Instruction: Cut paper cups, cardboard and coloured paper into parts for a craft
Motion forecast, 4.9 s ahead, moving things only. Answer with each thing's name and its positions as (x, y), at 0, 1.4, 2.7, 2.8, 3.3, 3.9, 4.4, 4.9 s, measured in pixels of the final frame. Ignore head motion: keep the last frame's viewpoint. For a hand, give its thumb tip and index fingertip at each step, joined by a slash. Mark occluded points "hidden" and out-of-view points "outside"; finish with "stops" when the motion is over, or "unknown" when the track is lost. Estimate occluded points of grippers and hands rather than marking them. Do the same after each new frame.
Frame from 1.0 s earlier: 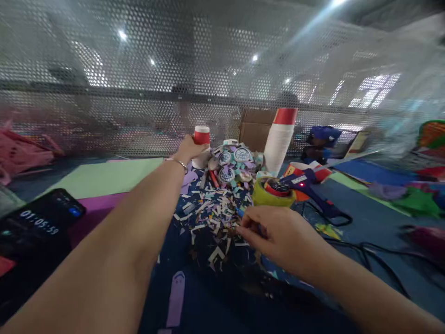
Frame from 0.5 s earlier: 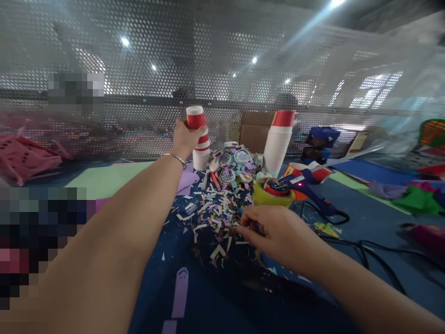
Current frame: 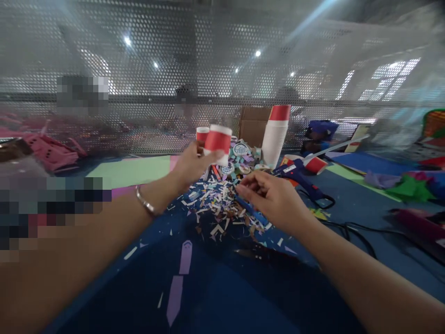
red and white paper cup: hidden (234, 184) (184, 205) (180, 199) (196, 204) (199, 200) (203, 201) (203, 200)
red and white paper cup: hidden (189, 202) hidden hidden hidden hidden (167, 211) (167, 211)
black scissors: (270, 256) (270, 256) (270, 256) (270, 256) (266, 248) (263, 249) (237, 233) (227, 218)
right hand: (237, 189)/(242, 190) (247, 178)/(250, 180) (239, 250)/(251, 248) (251, 260)/(264, 260) (251, 235)/(255, 238) (239, 245)/(249, 249) (223, 236)/(234, 247) (213, 226)/(222, 235)

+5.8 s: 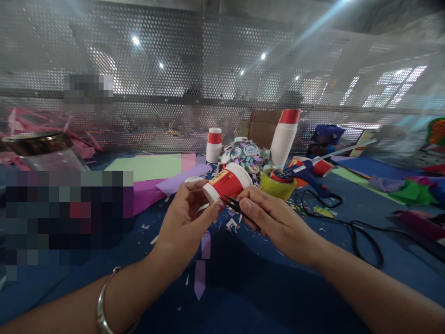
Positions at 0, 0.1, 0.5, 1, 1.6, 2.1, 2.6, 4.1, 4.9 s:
red and white paper cup: (227, 185) (225, 183) (220, 180) (218, 179) (218, 180) (219, 180) (227, 188) (233, 183) (233, 183)
left hand: (225, 200)/(210, 184) (225, 201)/(207, 183) (222, 201)/(202, 182) (221, 202)/(198, 185) (222, 202)/(199, 185) (223, 206)/(198, 187) (226, 212)/(206, 191) (232, 210)/(216, 193) (231, 209)/(214, 191)
right hand: (240, 201)/(242, 216) (239, 201)/(243, 219) (236, 204)/(241, 224) (235, 207)/(241, 226) (235, 206)/(240, 225) (236, 205)/(243, 226) (233, 207)/(239, 225) (237, 202)/(245, 225) (237, 203)/(248, 225)

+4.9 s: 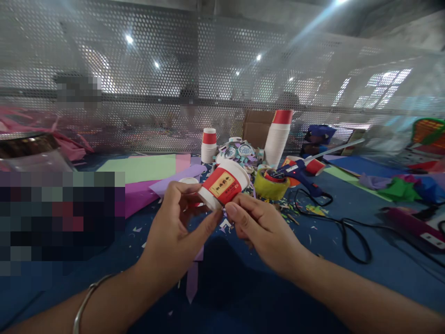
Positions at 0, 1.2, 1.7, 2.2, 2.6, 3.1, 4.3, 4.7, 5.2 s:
left hand: (221, 211)/(205, 193) (221, 212)/(207, 193) (219, 202)/(208, 185) (218, 201)/(206, 186) (224, 208)/(212, 195) (213, 199)/(205, 190) (220, 206)/(208, 194) stops
right hand: (227, 205)/(239, 227) (225, 206)/(237, 226) (225, 203)/(233, 222) (226, 203)/(235, 222) (225, 204)/(229, 223) (225, 203)/(233, 224) stops

